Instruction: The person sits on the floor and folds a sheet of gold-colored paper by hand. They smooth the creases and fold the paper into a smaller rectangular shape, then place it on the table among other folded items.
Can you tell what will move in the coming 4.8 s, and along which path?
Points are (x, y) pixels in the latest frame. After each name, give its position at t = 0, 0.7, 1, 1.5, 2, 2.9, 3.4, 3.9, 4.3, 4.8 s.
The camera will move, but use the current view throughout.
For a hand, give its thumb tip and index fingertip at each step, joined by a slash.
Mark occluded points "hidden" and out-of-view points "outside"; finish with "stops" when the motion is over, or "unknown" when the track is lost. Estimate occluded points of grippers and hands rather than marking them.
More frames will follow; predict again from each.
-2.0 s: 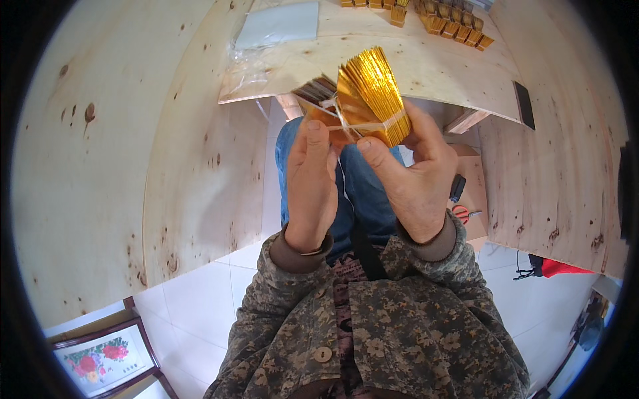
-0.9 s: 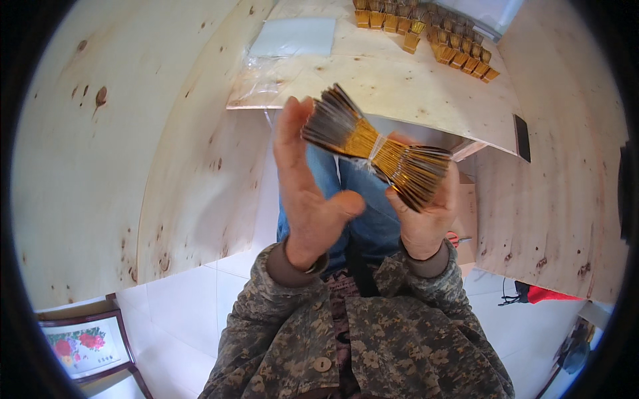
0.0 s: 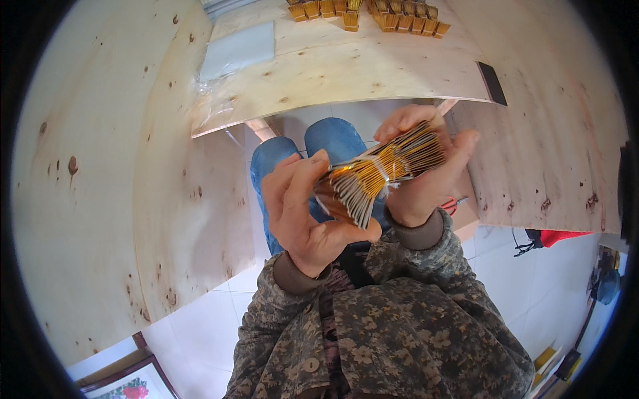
tied bundle of folded gold paper: (379, 172) (409, 180) (412, 189) (414, 182) (425, 176) (336, 93) (288, 116) (303, 138) (318, 159) (327, 180)
left hand: (385, 229)/(316, 161) (393, 232)/(366, 187) (404, 244)/(384, 205) (398, 234)/(360, 183) (407, 216)/(396, 186) (325, 140)/(294, 115) (259, 136)/(277, 112) (210, 178)/(242, 107) (223, 176)/(260, 123) (264, 212)/(291, 152)
right hand: (484, 136)/(404, 127) (505, 138)/(433, 131) (500, 130)/(437, 142) (493, 115)/(433, 122) (448, 98)/(422, 115) (404, 97)/(339, 87) (332, 134)/(328, 108) (338, 176)/(352, 113) (353, 197)/(359, 133) (365, 206)/(362, 156)

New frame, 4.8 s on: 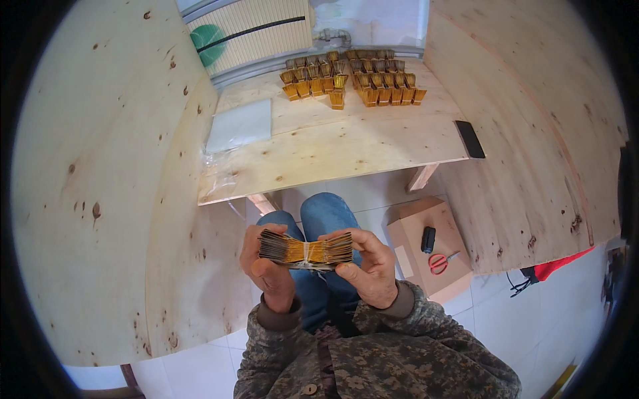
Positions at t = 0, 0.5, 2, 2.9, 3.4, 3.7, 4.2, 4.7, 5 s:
tied bundle of folded gold paper: (306, 251) (317, 256) (324, 129) (300, 118) (315, 105) (326, 96) (334, 99) (332, 94) (333, 93)
left hand: (256, 273)/(280, 229) (266, 258)/(291, 221) (321, 152)/(304, 136) (306, 132)/(293, 131) (323, 118)/(307, 116) (337, 106)/(319, 104) (346, 109)/(327, 106) (342, 106)/(327, 98) (345, 106)/(328, 98)
right hand: (336, 271)/(335, 232) (337, 284)/(342, 243) (332, 150)/(341, 135) (340, 124)/(357, 114) (338, 109)/(354, 102) (349, 109)/(359, 102) stops

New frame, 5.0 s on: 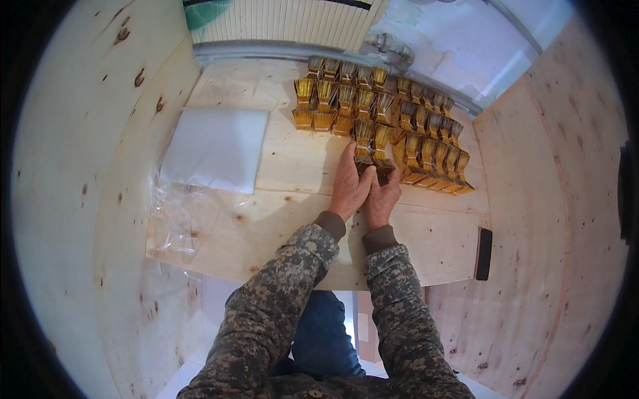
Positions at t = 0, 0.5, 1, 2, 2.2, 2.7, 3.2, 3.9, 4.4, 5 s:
left hand: (371, 168)/(351, 143) (327, 240)/(324, 228) (263, 322)/(245, 299) (281, 354)/(264, 336) (268, 348)/(254, 334) (205, 246)/(197, 234) (244, 182)/(251, 167) (226, 195)/(224, 192) (234, 178)/(231, 166) (239, 182)/(242, 168)
right hand: (371, 169)/(387, 159) (379, 215)/(383, 201) (309, 316)/(321, 291) (309, 351)/(328, 330) (307, 347)/(325, 328) (308, 343)/(322, 325) (303, 347)/(318, 328) (299, 349)/(314, 331) stops

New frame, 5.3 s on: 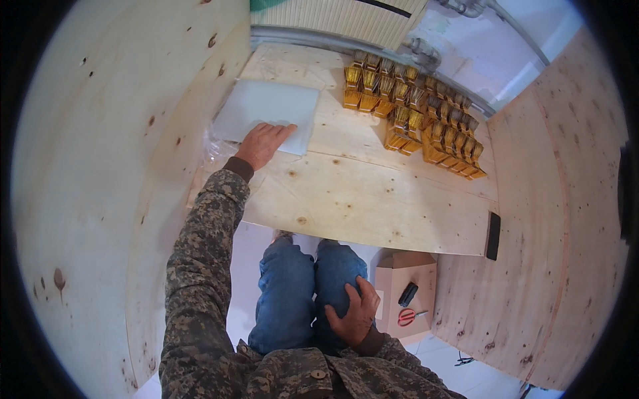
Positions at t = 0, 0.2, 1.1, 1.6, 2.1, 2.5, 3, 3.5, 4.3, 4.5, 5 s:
gold foil sheet with white back: (268, 115) (269, 115) (352, 175) (370, 204) (367, 203) (373, 203) (377, 209) (374, 209) (372, 212) (378, 208) (370, 199)
left hand: (281, 139)/(288, 128) (277, 125)/(277, 120) (386, 211)/(387, 209) (387, 247)/(386, 235) (391, 235)/(379, 206) (388, 235)/(381, 203) (304, 232)/(315, 205) (315, 225)/(338, 211) (327, 201)/(318, 196) (341, 212)/(341, 198) (374, 221)/(368, 186)
right hand: (328, 307)/(347, 284) (328, 308)/(347, 284) (332, 306)/(351, 283) (336, 306)/(356, 283) (340, 303)/(360, 280) (340, 303)/(359, 281) (404, 271)/(425, 257) (410, 248)/(411, 230) (421, 218)/(418, 219) (419, 208)/(418, 208) (417, 202)/(417, 203)

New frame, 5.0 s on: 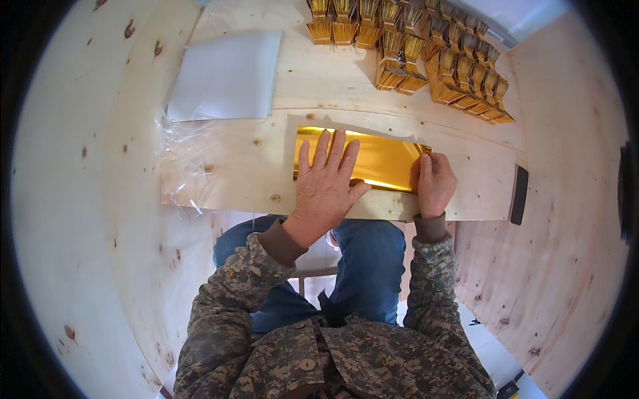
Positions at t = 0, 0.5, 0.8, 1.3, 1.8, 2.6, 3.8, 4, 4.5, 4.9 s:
gold foil sheet with white back: (359, 160) (361, 156) (357, 158) (350, 154) (348, 153) (348, 151) (376, 144) (379, 146) stops
left hand: (367, 187)/(356, 144) (363, 191)/(349, 147) (359, 200)/(340, 154) (358, 196)/(332, 150) (357, 187)/(326, 148) (355, 183)/(323, 145) (345, 186)/(311, 146) stops
right hand: (426, 155)/(426, 155) (408, 175)/(416, 161) (404, 179)/(412, 165) (408, 176)/(414, 165) (409, 173)/(418, 162) (410, 173)/(420, 160) (391, 178)/(413, 158) stops

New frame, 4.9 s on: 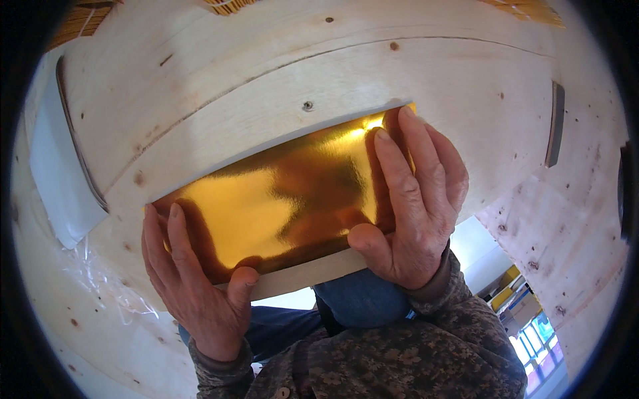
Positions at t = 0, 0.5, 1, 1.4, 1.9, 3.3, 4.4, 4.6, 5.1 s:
gold foil sheet with white back: (284, 199) (285, 197) (285, 195) (283, 199) (267, 209) (272, 207) (281, 201) (283, 200) (263, 208)
left hand: (263, 271)/(176, 208) (269, 280)/(174, 211) (271, 281)/(173, 211) (274, 279)/(174, 210) (292, 269)/(190, 204) (283, 271)/(186, 206) unknown
right hand: (340, 238)/(380, 134) (336, 234)/(380, 135) (336, 234)/(380, 133) (338, 227)/(386, 134) (364, 209)/(404, 125) (348, 217)/(399, 130) unknown

